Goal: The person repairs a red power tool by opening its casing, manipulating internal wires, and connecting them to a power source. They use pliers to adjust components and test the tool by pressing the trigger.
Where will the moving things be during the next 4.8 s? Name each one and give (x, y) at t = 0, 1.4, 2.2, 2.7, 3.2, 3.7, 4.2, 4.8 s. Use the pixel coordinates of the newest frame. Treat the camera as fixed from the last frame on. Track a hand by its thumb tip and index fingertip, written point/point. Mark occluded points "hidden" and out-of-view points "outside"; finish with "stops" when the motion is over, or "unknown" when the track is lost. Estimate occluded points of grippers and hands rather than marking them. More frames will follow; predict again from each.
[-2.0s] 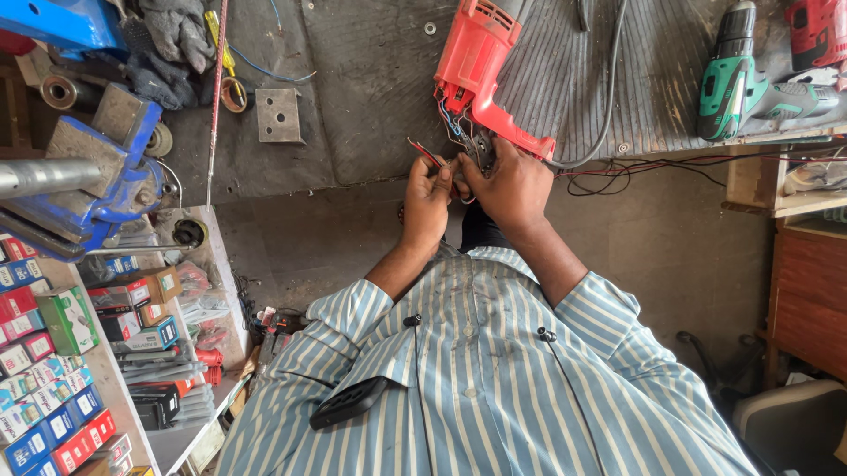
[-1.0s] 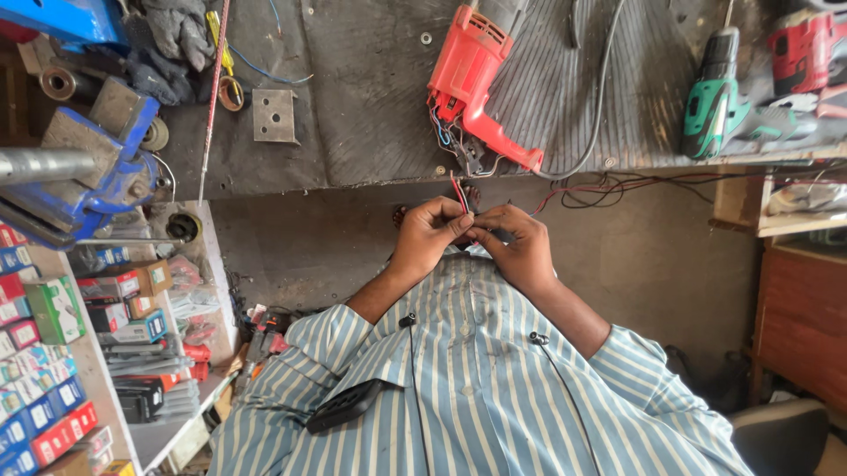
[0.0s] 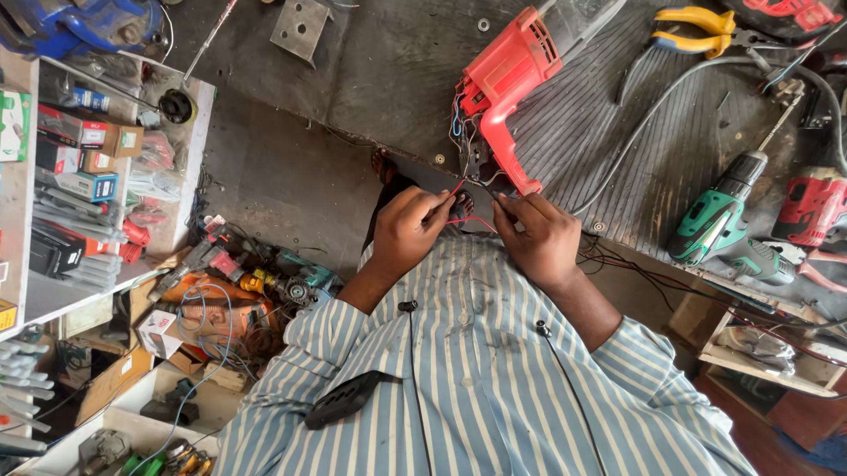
red and black test wires: (466, 218) (468, 210) (457, 211) stops
left hand: (452, 201)/(443, 194) (458, 202)/(445, 209) (444, 168)/(437, 169) (443, 170)/(438, 169) (444, 173)/(439, 171) (441, 172)/(437, 171) stops
right hand: (495, 205)/(503, 200) (494, 207)/(502, 204) (484, 211)/(493, 209) (478, 210)/(489, 214) (479, 207)/(490, 214) (477, 206)/(493, 222) (476, 207)/(492, 221) (476, 211)/(487, 217)

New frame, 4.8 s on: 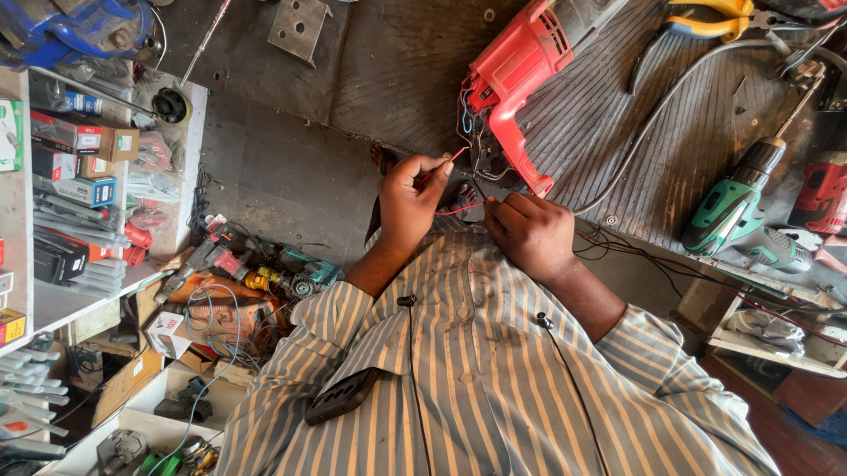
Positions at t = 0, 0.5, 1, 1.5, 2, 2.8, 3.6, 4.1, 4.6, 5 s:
red and black test wires: (459, 209) (458, 208) (453, 212) (440, 220) (481, 217) (379, 210) (417, 225) (492, 250) (494, 251) (614, 255)
left hand: (449, 165)/(444, 162) (449, 166)/(444, 164) (446, 163)/(441, 163) (422, 161)/(430, 165) (467, 227)/(474, 226) (383, 194)/(387, 192) (410, 198)/(407, 185) (476, 214)/(472, 203) (482, 237)/(480, 228) (586, 247)/(596, 225)
right hand: (485, 210)/(496, 216) (483, 206)/(498, 217) (483, 205)/(493, 213) (504, 216)/(498, 220) (467, 241)/(468, 236) (441, 165)/(487, 153) (719, 259)/(745, 263) outside outside (712, 305)/(686, 316)

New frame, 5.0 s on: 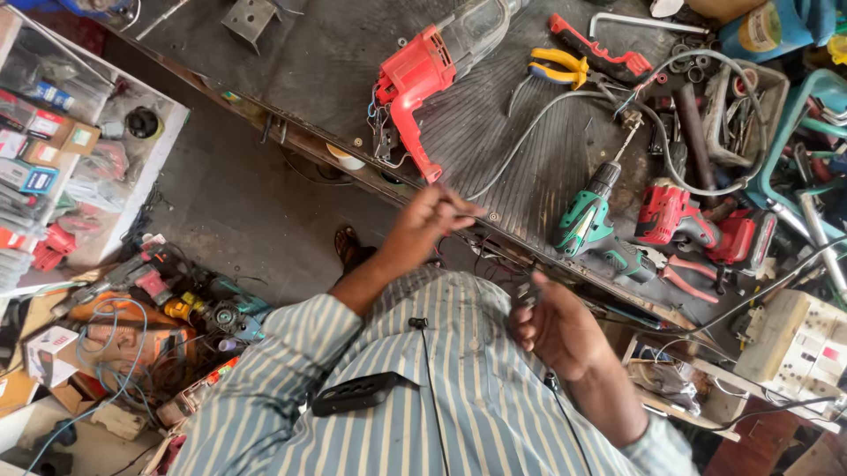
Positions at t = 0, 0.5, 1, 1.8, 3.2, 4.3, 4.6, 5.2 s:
red hammer drill with grey cord: (420, 69) (420, 69) (420, 69) (420, 69) (416, 76) (489, 126) (498, 117) (518, 90)
red and black test wires: (471, 219) (385, 267) (140, 228) (31, 93) outside stops
left hand: (447, 207)/(459, 195) (320, 217)/(345, 219) unknown
right hand: (555, 277)/(536, 290) (404, 252)/(375, 229) (341, 232)/(343, 225) (43, 119)/(62, 120) (375, 139)/(411, 125) (555, 168)/(554, 154) (557, 168)/(567, 149) (608, 127)/(638, 90)

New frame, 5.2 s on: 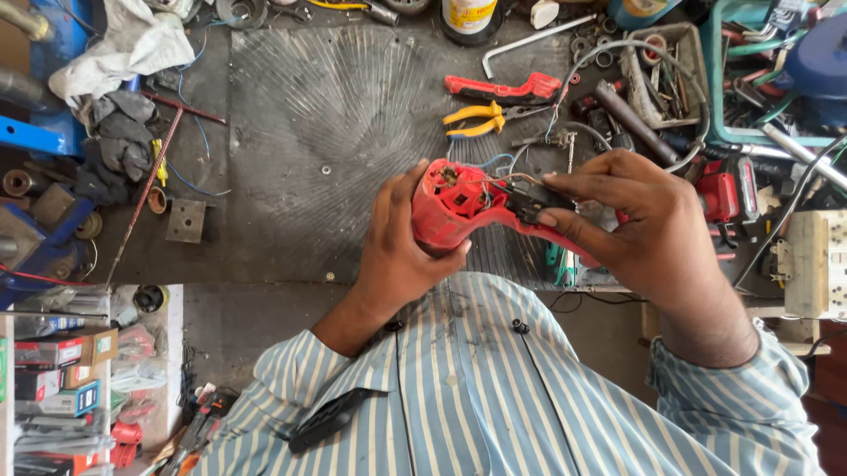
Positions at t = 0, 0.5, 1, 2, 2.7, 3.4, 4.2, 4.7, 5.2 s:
red hammer drill with grey cord: (453, 205) (407, 230) (385, 213) (399, 173) (408, 194) (435, 219) (458, 223) (493, 213) (463, 195)
yellow-handled long-nose pliers: (484, 119) (484, 119) (484, 119) (484, 119) (484, 119) (484, 119) (468, 194) (485, 180) (476, 228)
left hand: (464, 245)/(421, 164) (466, 250)/(390, 182) (460, 239)/(399, 180) (454, 205)/(390, 148) (454, 218)/(400, 150) (449, 161)/(429, 147) (462, 206)/(478, 168) (482, 227)/(503, 187) (480, 232)/(499, 191)
right hand: (549, 225)/(559, 182) (535, 239)/(550, 219) (495, 232)/(510, 187) (482, 133)/(470, 110) (490, 162)/(487, 128) (482, 238)/(494, 205) (482, 245)/(501, 223) (478, 244)/(509, 237) (475, 242)/(511, 231)

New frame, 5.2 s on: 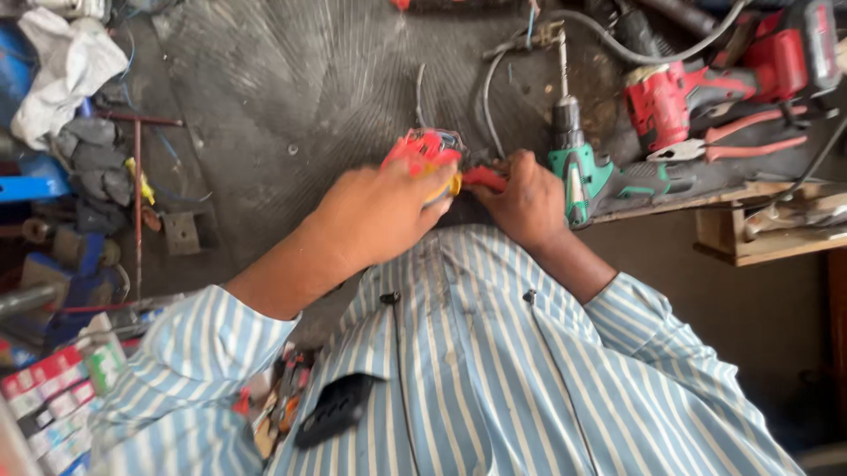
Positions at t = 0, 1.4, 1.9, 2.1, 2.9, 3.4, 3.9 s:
red hammer drill with grey cord: (418, 155) (401, 182) (404, 180) (405, 178) (413, 182) (414, 190) (405, 185)
yellow-handled long-nose pliers: (447, 186) (321, 148) (357, 180) (352, 177) (317, 160) (302, 159) (329, 261)
left hand: (451, 192)/(463, 138) (345, 152)/(318, 140) (380, 186)/(346, 175) (377, 183)/(342, 173) (346, 168)/(304, 145) (328, 160)/(287, 146) (353, 244)/(315, 231)
right hand: (467, 189)/(505, 169) (459, 185)/(473, 148) (472, 192)/(471, 149) (477, 191)/(475, 148) (491, 197)/(484, 194) (488, 212)/(466, 220) (486, 195)/(453, 233)

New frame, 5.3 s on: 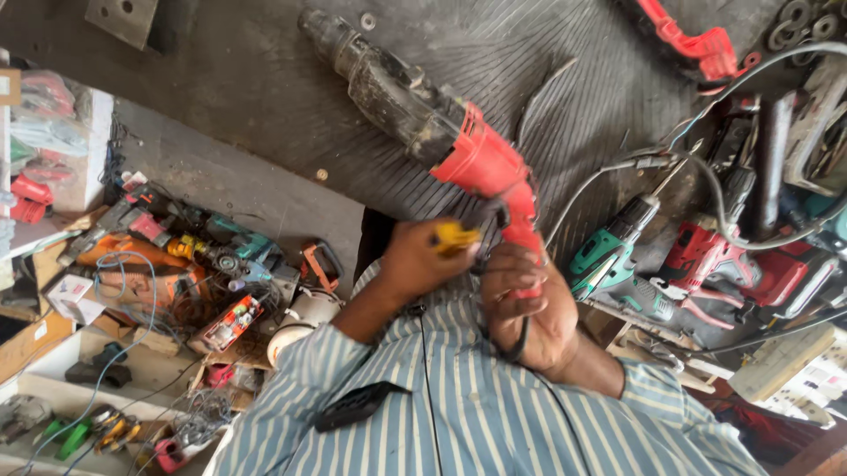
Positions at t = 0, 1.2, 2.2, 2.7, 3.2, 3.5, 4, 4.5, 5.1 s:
red hammer drill with grey cord: (466, 152) (458, 165) (457, 123) (463, 120) (459, 132) (465, 128) (465, 120) (470, 122) (483, 129)
yellow-handled long-nose pliers: (454, 237) (196, 42) stops
left hand: (463, 243)/(455, 231) (403, 188)/(436, 96) (389, 161)/(402, 129) (435, 213)/(413, 168) (433, 212)/(415, 171) (436, 210)/(426, 176) (433, 203)/(429, 178) (432, 209)/(429, 182) (445, 210)/(446, 185)
right hand: (529, 227)/(532, 260) (523, 242)/(464, 225) (441, 227)/(434, 215) (483, 289)/(481, 274) (521, 295)/(518, 277) (535, 309)/(535, 291) (575, 316)/(581, 303) (593, 336)/(601, 320) (762, 266)/(786, 256)

